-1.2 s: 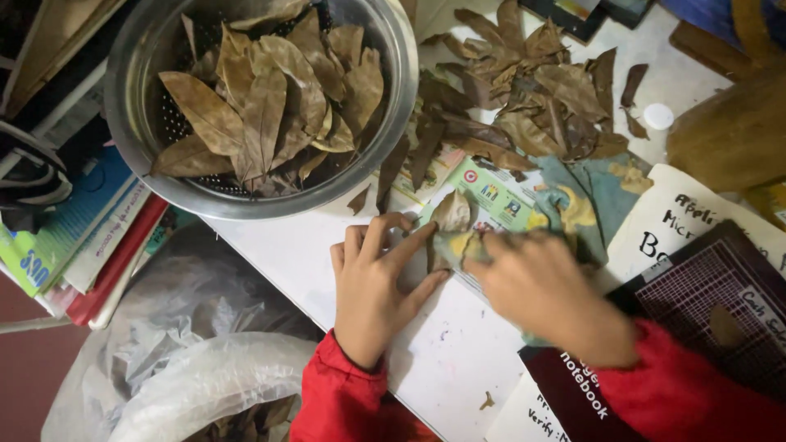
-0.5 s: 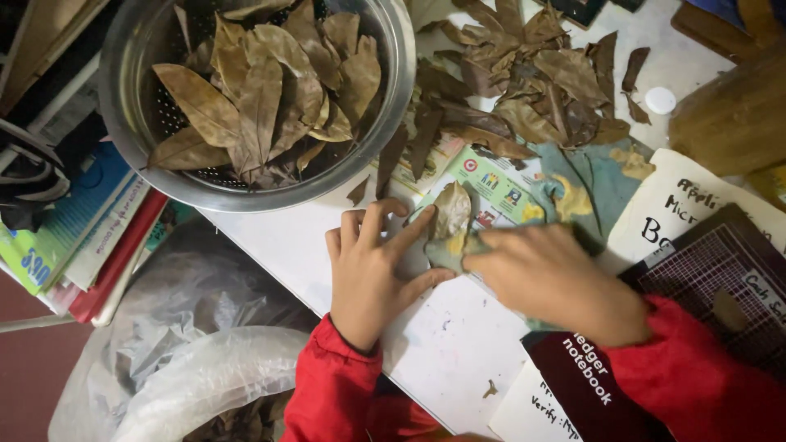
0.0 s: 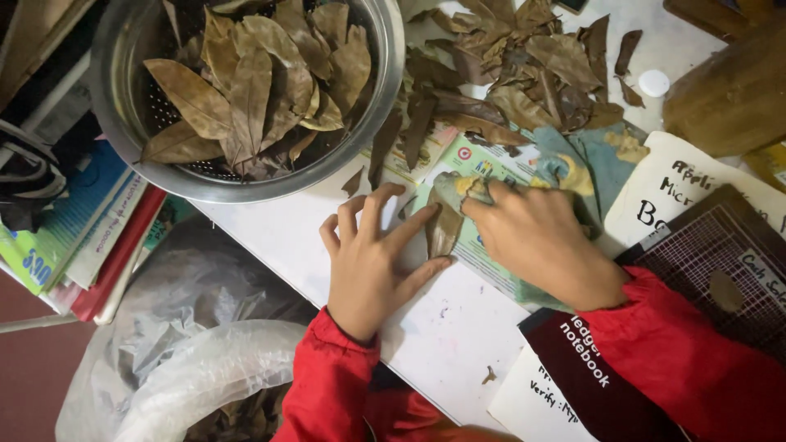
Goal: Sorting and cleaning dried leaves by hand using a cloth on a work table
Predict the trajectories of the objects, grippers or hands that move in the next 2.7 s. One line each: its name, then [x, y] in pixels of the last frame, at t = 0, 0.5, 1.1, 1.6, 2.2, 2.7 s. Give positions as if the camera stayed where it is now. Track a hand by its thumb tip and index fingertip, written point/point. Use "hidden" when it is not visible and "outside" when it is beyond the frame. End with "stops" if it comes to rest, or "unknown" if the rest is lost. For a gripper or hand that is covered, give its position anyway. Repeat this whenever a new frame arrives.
teal and yellow cloth: [553, 187] [548, 195] [559, 190] [569, 195] [574, 186] [560, 198]
single dried brown leaf: [443, 221] [445, 211] [445, 213] [451, 203] [465, 202] [451, 223]
left hand: [448, 267]/[432, 211] [455, 291]/[433, 211] [461, 284]/[434, 202] [431, 252]/[423, 257] [454, 238]/[450, 241] [450, 257]/[447, 248]
right hand: [490, 214]/[473, 214] [489, 262]/[503, 278] [488, 229]/[493, 246] [485, 225]/[494, 237] [496, 222]/[481, 219] [486, 222]/[491, 219]

